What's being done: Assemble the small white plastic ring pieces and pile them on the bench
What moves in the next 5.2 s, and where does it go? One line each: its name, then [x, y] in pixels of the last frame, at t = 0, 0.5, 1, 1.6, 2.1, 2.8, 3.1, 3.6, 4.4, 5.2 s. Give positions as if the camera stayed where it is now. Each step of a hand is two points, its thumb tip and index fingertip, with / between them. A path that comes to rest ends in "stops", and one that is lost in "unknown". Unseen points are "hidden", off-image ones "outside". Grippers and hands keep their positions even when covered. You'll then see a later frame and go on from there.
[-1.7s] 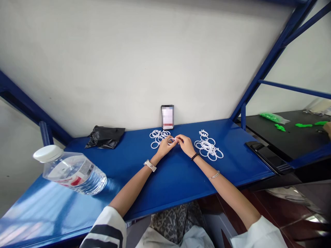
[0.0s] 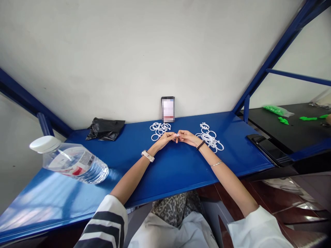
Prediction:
left hand: [177, 134]/[177, 141] [177, 135]/[176, 141] [177, 134]/[177, 138] [177, 133]/[172, 133] [175, 130]/[173, 135] [174, 131]/[174, 135] [174, 130]/[175, 133] [176, 131]/[175, 135] [175, 132]/[176, 134] [176, 133]/[172, 126]
right hand: [178, 134]/[179, 137] [177, 136]/[177, 138] [176, 135]/[177, 135] [176, 133]/[177, 133] [176, 132]/[176, 130] [175, 134]/[174, 128] [175, 136]/[175, 129] [174, 135]/[175, 128] [176, 131]/[176, 132] [177, 130]/[177, 131]

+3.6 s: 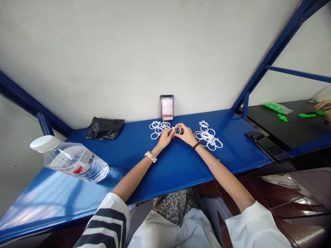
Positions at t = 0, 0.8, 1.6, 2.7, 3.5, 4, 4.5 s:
left hand: [175, 129]/[175, 133] [175, 130]/[176, 132] [176, 131]/[172, 124] [177, 130]/[173, 130] [173, 128]/[171, 126] stops
right hand: [174, 134]/[175, 127] [175, 130]/[175, 130] stops

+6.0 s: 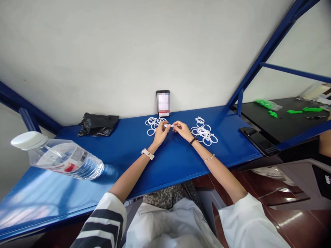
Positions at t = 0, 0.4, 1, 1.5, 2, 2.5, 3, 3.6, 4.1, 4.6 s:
left hand: [170, 125]/[169, 123] [170, 125]/[169, 123] [170, 125]/[169, 123] [175, 130]/[172, 124] [176, 131]/[173, 126] [170, 124]/[170, 127] [170, 124]/[171, 129] [175, 127]/[173, 127] [173, 126]/[174, 128] [175, 128]/[173, 127]

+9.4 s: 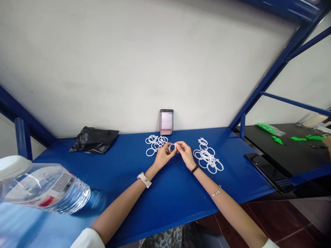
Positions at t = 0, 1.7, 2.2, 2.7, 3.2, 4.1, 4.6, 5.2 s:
left hand: [177, 150]/[174, 146] [176, 149]/[174, 147] [175, 148]/[173, 147] [175, 148]/[173, 147] [174, 147]/[175, 146] [175, 148]/[172, 146] [176, 148]/[172, 151] [176, 148]/[171, 154]

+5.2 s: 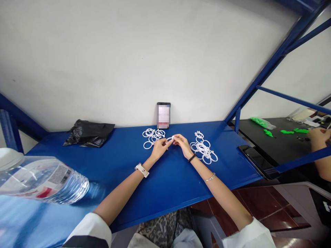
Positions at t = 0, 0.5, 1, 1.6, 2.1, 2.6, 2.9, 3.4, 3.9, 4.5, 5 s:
small white plastic ring: [170, 139] [170, 139] [170, 139] [169, 144] [168, 143] [166, 140] [161, 150] [161, 148] [169, 138] [168, 139] [172, 139]
left hand: [174, 140]/[168, 146] [172, 139]/[168, 143] [170, 138]/[168, 147] [169, 139]/[168, 151] [168, 137]/[167, 147] [167, 137]/[167, 144] [166, 137]/[166, 146] [165, 136]/[165, 143] [168, 138]/[167, 139] [165, 136]/[166, 142] [171, 144]/[172, 144]
right hand: [174, 137]/[173, 137] [174, 137]/[174, 138] [173, 137]/[173, 141] [172, 142]/[175, 148] [170, 142]/[171, 147] [174, 137]/[174, 146] [171, 139]/[171, 145] [161, 152]/[163, 153] [172, 138]/[169, 137] [168, 142]/[168, 136] [175, 136]/[172, 133]

